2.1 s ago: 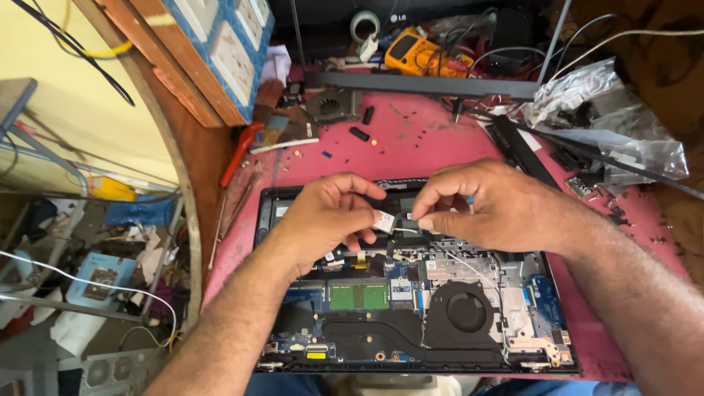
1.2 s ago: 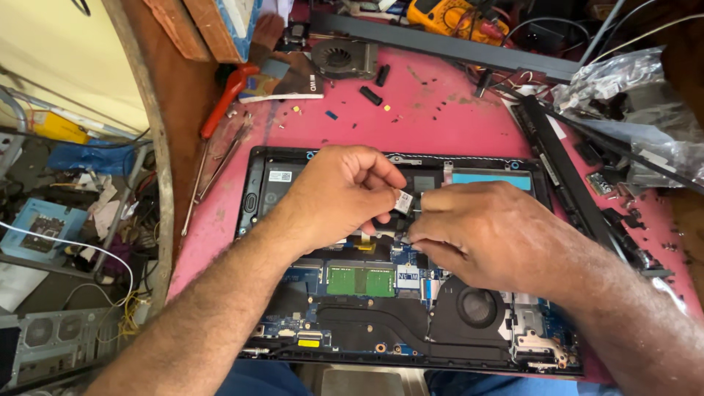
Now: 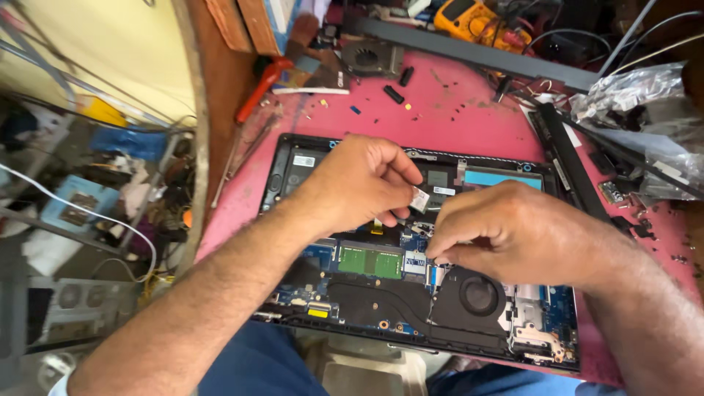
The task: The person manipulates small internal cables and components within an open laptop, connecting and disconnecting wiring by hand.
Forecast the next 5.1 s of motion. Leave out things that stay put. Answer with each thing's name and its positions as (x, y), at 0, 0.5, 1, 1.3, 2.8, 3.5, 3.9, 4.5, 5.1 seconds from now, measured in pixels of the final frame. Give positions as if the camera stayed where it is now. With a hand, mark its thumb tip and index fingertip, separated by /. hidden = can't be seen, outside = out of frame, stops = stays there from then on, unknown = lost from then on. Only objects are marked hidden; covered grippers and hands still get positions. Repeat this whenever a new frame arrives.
small Wi-Fi card with white label: (419, 200) (409, 236) (421, 247) (420, 247) (428, 237) stops
thin white antenna cable: (430, 255) (520, 261) (533, 265) (530, 265) (494, 235) (492, 236) stops
left hand: (411, 197)/(414, 188) (400, 234)/(400, 222) (406, 243)/(417, 232) (405, 245)/(417, 235) (426, 253)/(423, 232) stops
right hand: (451, 263)/(437, 256) (483, 260)/(478, 248) (475, 251)/(460, 237) (475, 249)/(460, 239) (468, 250)/(467, 237) stops

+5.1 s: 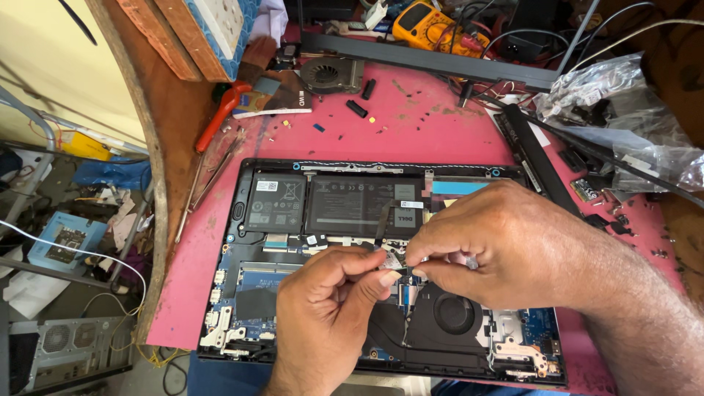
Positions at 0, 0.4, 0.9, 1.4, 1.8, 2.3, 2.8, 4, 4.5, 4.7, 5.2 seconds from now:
right hand: (430, 273)/(422, 264) (427, 274)/(419, 265) (423, 273)/(425, 259) (412, 279)/(423, 257) (418, 276)/(425, 255) (413, 280)/(424, 258) (410, 289)/(423, 260) (416, 284)/(407, 246) (421, 279)/(409, 246) (420, 280)/(414, 252) (412, 275)/(407, 248)

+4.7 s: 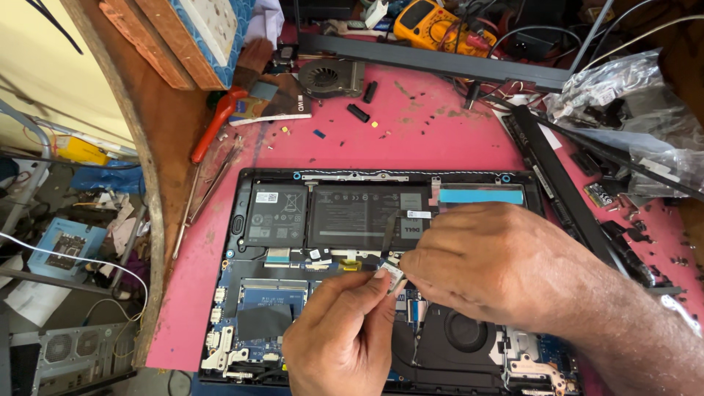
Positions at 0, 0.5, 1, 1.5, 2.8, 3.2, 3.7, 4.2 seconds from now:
small Wi-Fi card with white label: (391, 275) (391, 275) (394, 278) (400, 288) (396, 285) (402, 279) (404, 282) (405, 284)
thin white antenna cable: hidden hidden hidden hidden hidden (467, 281) (417, 269) (415, 263)
left hand: (394, 286)/(383, 277) (395, 285)/(381, 274) (392, 285)/(383, 275) (395, 287)/(388, 279) (396, 271)/(405, 273) (400, 269)/(406, 271) (400, 271)/(406, 275) (400, 275)/(410, 276)
right hand: (431, 298)/(423, 269) (422, 294)/(416, 266) (417, 288)/(412, 268) (422, 299)/(417, 276) (440, 306)/(443, 289) (443, 295)/(428, 276) (433, 286)/(419, 280) (420, 280)/(420, 281)

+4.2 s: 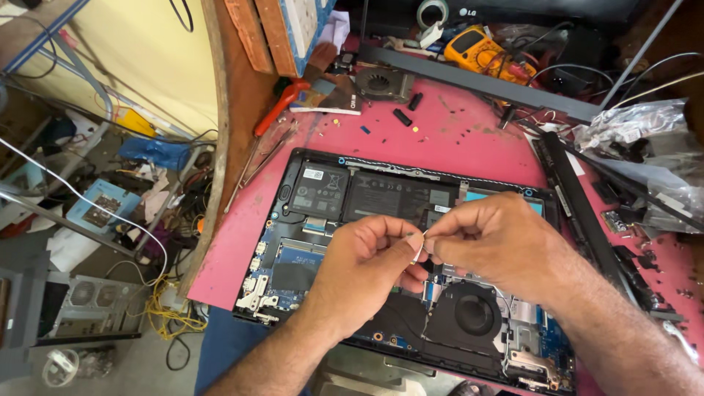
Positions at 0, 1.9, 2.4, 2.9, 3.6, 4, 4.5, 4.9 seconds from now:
small Wi-Fi card with white label: (418, 249) (402, 239) (402, 240) (400, 240) (401, 242) (405, 246) (411, 249) (415, 254)
thin white antenna cable: (429, 233) (424, 231) (423, 231) (422, 232) (421, 232) (420, 241) (427, 250) (434, 258)
left hand: (415, 239)/(423, 244) (406, 250)/(412, 239) (407, 249)/(412, 240) (406, 247)/(411, 238) (406, 250)/(412, 240) (414, 256)/(413, 247) (422, 256)/(418, 250) (420, 261)/(419, 254)
right hand: (431, 246)/(430, 250) (434, 243)/(433, 239) (432, 243)/(430, 243) (435, 247)/(428, 244) (428, 253)/(426, 246) (428, 258)/(427, 247) (433, 267)/(430, 255) (449, 257)/(445, 242)

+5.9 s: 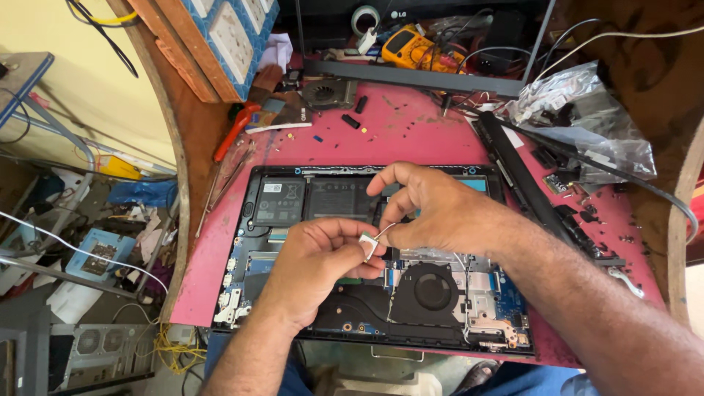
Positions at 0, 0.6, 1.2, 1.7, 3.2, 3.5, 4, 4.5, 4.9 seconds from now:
small Wi-Fi card with white label: (368, 244) (363, 240) (356, 241) (351, 243) stops
thin white antenna cable: (386, 229) (380, 226) (376, 228) (372, 231) stops
left hand: (367, 243)/(379, 237) (361, 242)/(373, 233) (356, 240)/(365, 234) (354, 243)/(363, 239) stops
right hand: (389, 243)/(373, 197) (378, 239)/(365, 191) (374, 240)/(359, 191) (372, 246)/(355, 194) (380, 241)/(360, 183) (378, 242)/(359, 182) (375, 241)/(357, 182) (381, 244)/(360, 186) (377, 248)/(353, 186)

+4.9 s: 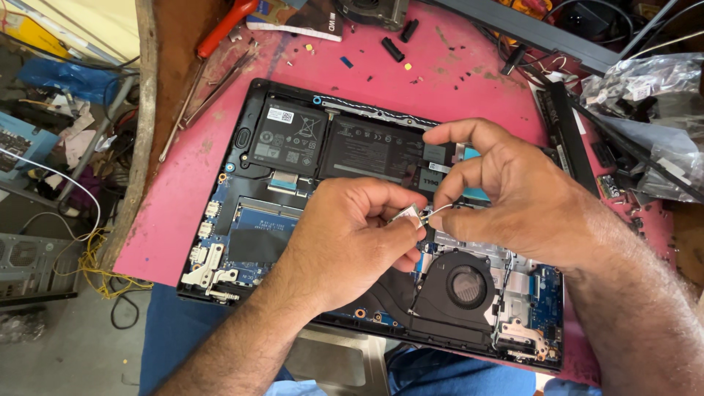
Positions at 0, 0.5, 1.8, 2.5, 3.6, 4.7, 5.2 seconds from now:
small Wi-Fi card with white label: (409, 217) (412, 218) (407, 219) (408, 217) (413, 228) (423, 224) (430, 215)
thin white antenna cable: (441, 208) (444, 210) (441, 211) (445, 209) (450, 216) (461, 208) (468, 202)
left hand: (420, 221)/(424, 212) (421, 222)/(428, 213) (425, 228)/(427, 218) (422, 229)/(427, 213) (430, 236)/(395, 140) (407, 229)/(396, 148) (410, 225)/(401, 149)
right hand: (446, 228)/(426, 144) (445, 230)/(427, 143) (437, 232)/(426, 143) (449, 229)/(433, 139) (449, 238)/(426, 139) (456, 231)/(429, 147) (466, 225)/(440, 194)

